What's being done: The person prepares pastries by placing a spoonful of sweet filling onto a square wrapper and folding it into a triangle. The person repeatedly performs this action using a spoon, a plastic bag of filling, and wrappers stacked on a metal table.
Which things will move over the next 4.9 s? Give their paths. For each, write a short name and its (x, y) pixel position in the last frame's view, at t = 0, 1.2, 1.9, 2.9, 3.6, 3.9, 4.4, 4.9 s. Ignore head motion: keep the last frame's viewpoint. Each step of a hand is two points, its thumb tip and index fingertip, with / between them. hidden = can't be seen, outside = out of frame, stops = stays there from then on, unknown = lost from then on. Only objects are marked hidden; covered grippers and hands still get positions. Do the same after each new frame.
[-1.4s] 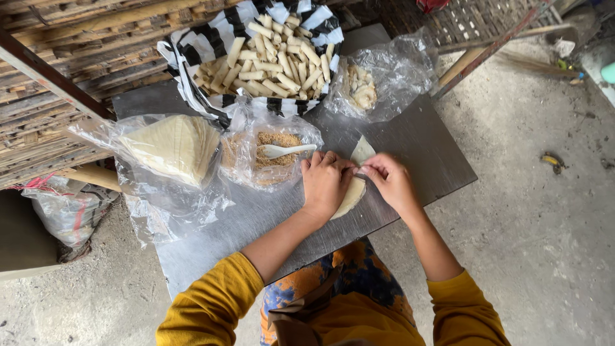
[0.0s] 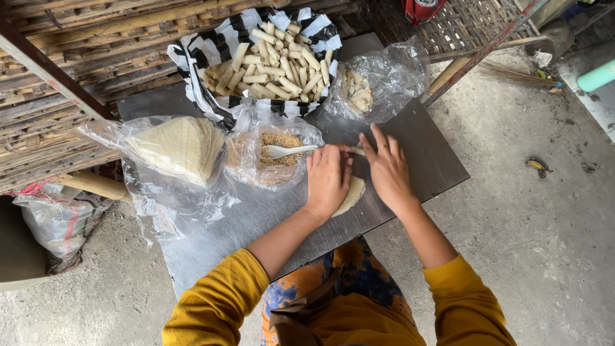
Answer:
right hand: (380, 156)/(363, 133) (370, 156)/(368, 140) (378, 98)/(360, 91) (375, 134)/(360, 132) (378, 163)/(350, 147) (393, 159)/(362, 147) (386, 161)/(355, 151) (374, 153)/(371, 134)

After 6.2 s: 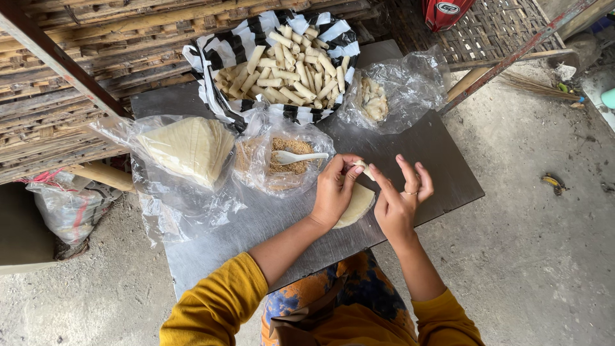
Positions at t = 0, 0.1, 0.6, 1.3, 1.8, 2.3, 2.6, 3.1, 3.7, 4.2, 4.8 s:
pale pastry wrapper roll: (365, 169) (368, 169) (397, 106) hidden hidden hidden hidden hidden hidden hidden hidden
thin triangular pastry wrapper: hidden hidden hidden (343, 192) (345, 201) (388, 143) (367, 161) (378, 157) stops
thin triangular pastry wrapper: hidden hidden hidden hidden hidden hidden (346, 193) (345, 192) (390, 142) (365, 163) (374, 166)
left hand: (361, 168)/(357, 160) (361, 168)/(357, 161) (380, 188)/(372, 167) (324, 156)/(322, 143) (337, 197)/(331, 182) (352, 224)/(347, 207) (347, 222)/(341, 210) (327, 203)/(331, 191) (356, 233)/(349, 209) (351, 223)/(345, 215) (334, 200)/(329, 189)
right hand: (390, 182)/(371, 168) (386, 186)/(370, 177) (397, 120)/(422, 109) (345, 229)/(340, 202) (350, 214)/(350, 206) (386, 158)/(385, 154) (375, 172)/(371, 152) (345, 227)/(341, 211) (398, 160)/(392, 146) (371, 181)/(363, 161) (343, 224)/(336, 214)

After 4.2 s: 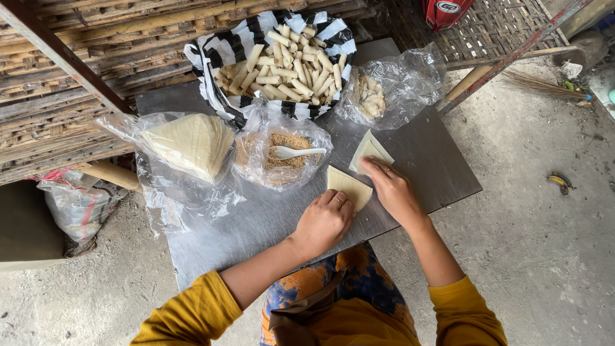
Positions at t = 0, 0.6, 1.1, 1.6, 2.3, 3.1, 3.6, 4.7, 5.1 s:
thin triangular pastry wrapper: (349, 187) (345, 185) (390, 167) (368, 169) (369, 170) stops
left hand: (352, 215)/(347, 208) (335, 193)/(331, 182) (346, 199)/(344, 185) (351, 201)/(346, 188) (370, 182)/(352, 169) (360, 186)/(352, 167) stops
right hand: (372, 174)/(364, 155) (345, 216)/(337, 207) (398, 180)/(397, 170) (367, 190)/(368, 173) (371, 191)/(369, 181) (388, 82)/(370, 73) (385, 86)/(366, 83) (386, 100)/(368, 91) (387, 97)/(367, 96)

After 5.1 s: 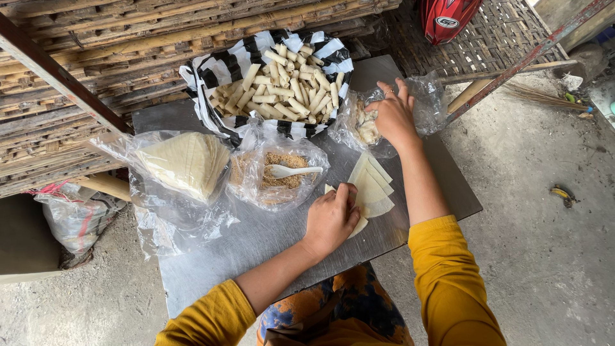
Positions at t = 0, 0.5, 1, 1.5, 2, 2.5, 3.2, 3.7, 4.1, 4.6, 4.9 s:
white plastic spoon: (291, 171) (291, 171) (291, 171) (291, 171) (291, 171) (291, 171) (291, 171) (291, 171) (293, 170) (302, 165) (295, 164)
left hand: (356, 210)/(353, 193) (357, 209)/(352, 193) (357, 209)/(352, 193) (356, 208)/(351, 194) (356, 209)/(350, 193) (355, 209)/(350, 193) (355, 209)/(351, 194) (356, 211)/(352, 195) (358, 213)/(355, 206) stops
right hand: (387, 116)/(368, 114) (391, 123)/(372, 126) (399, 192)/(368, 177) (402, 185)/(366, 175) (403, 182)/(366, 169) (397, 183)/(363, 173) (403, 182)/(369, 167) (394, 183)/(381, 173) (317, 174)/(317, 160) (324, 167)/(322, 157) (315, 167)/(310, 155)

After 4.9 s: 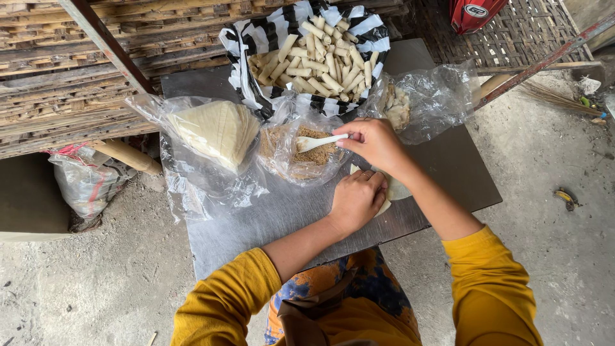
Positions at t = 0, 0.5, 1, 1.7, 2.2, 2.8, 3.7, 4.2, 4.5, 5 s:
white plastic spoon: (318, 141) (346, 141) (413, 181) (403, 165) (325, 146) stops
thin triangular pastry wrapper: (398, 189) (398, 189) (398, 189) (398, 189) (397, 180) (397, 177) (394, 178) stops
right hand: (340, 144)/(336, 132) (378, 145)/(372, 133) (442, 190)/(441, 179) (437, 172)/(438, 163) (391, 150)/(391, 128) (399, 185)/(403, 177) (390, 184)/(395, 177) (393, 189)/(397, 187) stops

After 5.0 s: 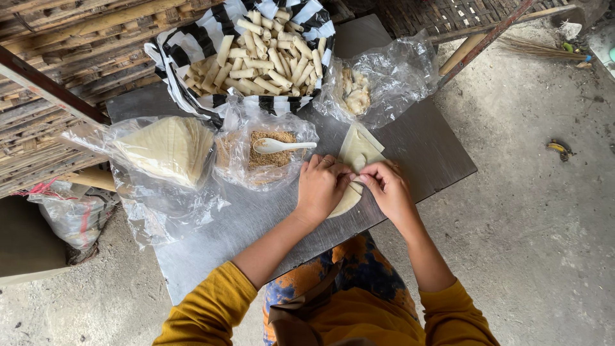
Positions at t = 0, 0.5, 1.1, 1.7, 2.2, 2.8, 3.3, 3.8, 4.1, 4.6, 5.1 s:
white plastic spoon: (283, 146) (283, 146) (283, 146) (283, 146) (283, 146) (283, 146) (283, 146) (283, 146) (283, 146) (277, 141) (273, 136)
thin triangular pastry wrapper: (357, 170) (356, 153) (353, 99) hidden hidden hidden hidden hidden hidden hidden hidden
left hand: (352, 177)/(347, 174) (343, 169)/(341, 162) (349, 173)/(337, 166) (345, 172)/(347, 162) (346, 172)/(346, 166) (346, 170)/(346, 166) (346, 172)/(346, 165) (347, 172)/(336, 161) (346, 172)/(337, 164) (347, 174)/(345, 167) (348, 174)/(347, 168)
right hand: (362, 178)/(364, 173) (378, 164)/(366, 136) (361, 104)/(363, 89) (371, 113)/(356, 111) (378, 141)/(359, 130) (385, 146)/(357, 133) (398, 144)/(359, 130) (390, 143)/(379, 140) (313, 134)/(311, 125) (306, 145)/(307, 129) (291, 136)/(289, 129)

